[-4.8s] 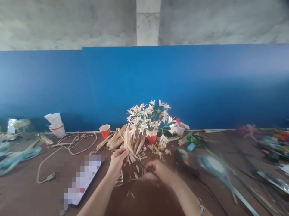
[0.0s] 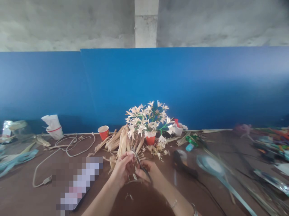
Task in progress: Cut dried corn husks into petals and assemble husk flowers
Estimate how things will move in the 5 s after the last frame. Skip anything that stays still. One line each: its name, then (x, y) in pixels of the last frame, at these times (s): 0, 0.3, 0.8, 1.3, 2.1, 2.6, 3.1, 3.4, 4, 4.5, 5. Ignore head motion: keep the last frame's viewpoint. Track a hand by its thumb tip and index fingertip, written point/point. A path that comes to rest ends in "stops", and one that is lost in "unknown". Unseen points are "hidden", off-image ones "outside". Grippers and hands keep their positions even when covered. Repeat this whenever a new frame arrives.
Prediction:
black-handled scissors: (140, 165) (140, 165) (141, 167) (148, 164) (143, 165) (142, 165) (142, 166) (142, 166) (142, 166) (148, 164) (153, 157)
small corn husk petal piece: (131, 154) (131, 154) (130, 155) (138, 161) (133, 154) (134, 155) (133, 155) (132, 155) (131, 156) (133, 156) (130, 154)
left hand: (134, 154)/(133, 157) (134, 154)/(132, 156) (134, 156)/(131, 158) (139, 164)/(135, 164) (134, 154)/(133, 157) (135, 154)/(133, 157) (135, 155)/(133, 158) (135, 155)/(133, 158) (135, 156)/(132, 158) (134, 155)/(131, 157) (130, 153)/(129, 154)
right hand: (136, 173)/(139, 172) (136, 173)/(139, 172) (136, 175)/(141, 174) (140, 167)/(143, 160) (137, 171)/(139, 169) (137, 171)/(139, 171) (137, 171)/(140, 171) (136, 171)/(141, 172) (139, 173)/(142, 175) (141, 166)/(144, 165) (152, 160)/(151, 156)

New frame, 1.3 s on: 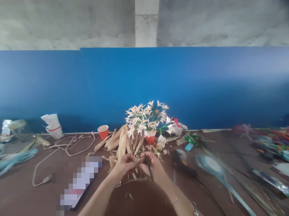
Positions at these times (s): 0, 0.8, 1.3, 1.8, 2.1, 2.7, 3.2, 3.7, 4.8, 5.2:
black-handled scissors: (148, 164) (142, 165) (142, 165) (141, 165) (141, 165) (142, 165) (148, 163) (153, 157) (150, 156) (143, 166)
small corn husk petal piece: (137, 160) (133, 154) (133, 154) (133, 154) (132, 154) (131, 155) (132, 155) (130, 153) (128, 150) (133, 154)
left hand: (139, 163)/(135, 164) (134, 153)/(132, 156) (135, 154)/(133, 157) (135, 154)/(132, 158) (134, 154)/(132, 157) (134, 155)/(131, 157) (133, 154)/(131, 156) (130, 152)/(129, 154) (129, 151)/(128, 151) (133, 153)/(133, 155)
right hand: (140, 166)/(142, 159) (137, 171)/(139, 168) (137, 170)/(139, 170) (136, 170)/(139, 171) (136, 170)/(140, 172) (138, 173)/(142, 174) (141, 165)/(143, 164) (151, 159)/(150, 155) (151, 162)/(148, 157) (137, 171)/(140, 169)

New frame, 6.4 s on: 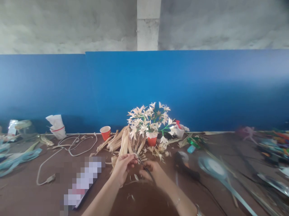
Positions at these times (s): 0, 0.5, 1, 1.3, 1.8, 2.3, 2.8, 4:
black-handled scissors: (144, 166) (144, 167) (147, 171) (149, 166) (152, 160) (146, 165) (143, 167) (143, 168)
small corn husk petal piece: (135, 156) (135, 157) (136, 161) (141, 162) (143, 160) (136, 157) (135, 157) (134, 159)
left hand: (136, 155)/(136, 157) (135, 156)/(135, 158) (135, 159)/(135, 161) (143, 165)/(139, 167) (144, 162)/(141, 164) (139, 158)/(136, 160) (138, 158)/(134, 160) (136, 160)/(133, 161)
right hand: (139, 171)/(143, 173) (140, 173)/(143, 175) (143, 174)/(145, 175) (144, 168)/(144, 160) (144, 161)/(148, 156) (139, 169)/(141, 164) (139, 174)/(139, 172) (140, 177)/(143, 176)

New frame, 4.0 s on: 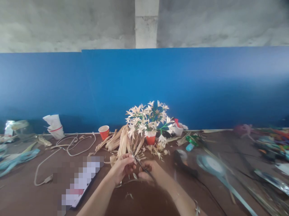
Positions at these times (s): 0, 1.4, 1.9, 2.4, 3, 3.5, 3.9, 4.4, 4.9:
black-handled scissors: (142, 167) (153, 156) (148, 157) (150, 161) (151, 158) (154, 153) (150, 160) (151, 159) (150, 162)
left hand: (135, 159)/(132, 160) (134, 165)/(138, 162) (139, 168)/(146, 162) (139, 162)/(144, 164) (140, 163)/(142, 161) (130, 154)/(132, 150) (140, 160)/(142, 164) (143, 162)/(142, 165) (145, 163)/(141, 165)
right hand: (139, 175)/(142, 175) (151, 159)/(151, 157) (151, 164)/(147, 155) (146, 161)/(146, 153) (147, 158)/(147, 153) (148, 157)/(150, 152) (146, 161)/(145, 155) (146, 161)/(146, 153) (145, 164)/(145, 156)

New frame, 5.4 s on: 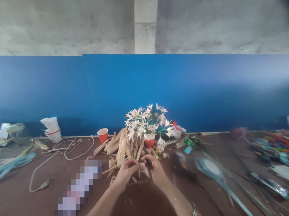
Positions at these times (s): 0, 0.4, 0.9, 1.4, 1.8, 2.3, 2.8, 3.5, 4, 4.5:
black-handled scissors: (148, 166) (149, 164) (150, 163) (140, 166) (141, 166) (141, 166) (140, 168) (144, 170) (148, 164) (149, 164)
small corn husk petal piece: (141, 164) (142, 164) (139, 161) (131, 156) (132, 155) (131, 155) (130, 157) (131, 160) (141, 167) (139, 164)
left hand: (141, 165)/(138, 167) (143, 165)/(141, 168) (139, 161)/(135, 165) (133, 156)/(131, 160) (133, 157)/(131, 160) (133, 157)/(131, 160) (133, 158)/(131, 161) (133, 161)/(130, 161) (141, 169)/(139, 170) (142, 165)/(139, 167)
right hand: (142, 168)/(143, 161) (143, 165)/(145, 159) (143, 164)/(145, 158) (136, 174)/(137, 173) (137, 172)/(138, 175) (137, 172)/(139, 177) (138, 177)/(141, 179) (140, 174)/(142, 175) (142, 167)/(143, 160) (141, 166)/(144, 159)

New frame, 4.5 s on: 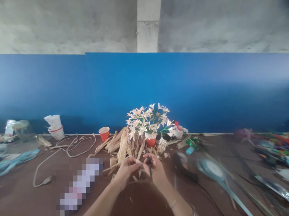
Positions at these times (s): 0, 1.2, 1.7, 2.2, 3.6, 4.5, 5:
black-handled scissors: (149, 164) (140, 166) (141, 166) stops
small corn husk petal piece: (140, 163) (132, 155) stops
left hand: (143, 164)/(140, 166) (133, 154)/(133, 157) (135, 155)/(134, 160) (135, 155)/(135, 160) (133, 158)/(132, 161) stops
right hand: (142, 165)/(144, 158) (137, 173)/(138, 174) (137, 172)/(139, 174) (136, 173)/(139, 176) (140, 176)/(143, 180) (138, 177)/(141, 178) (138, 176)/(140, 177)

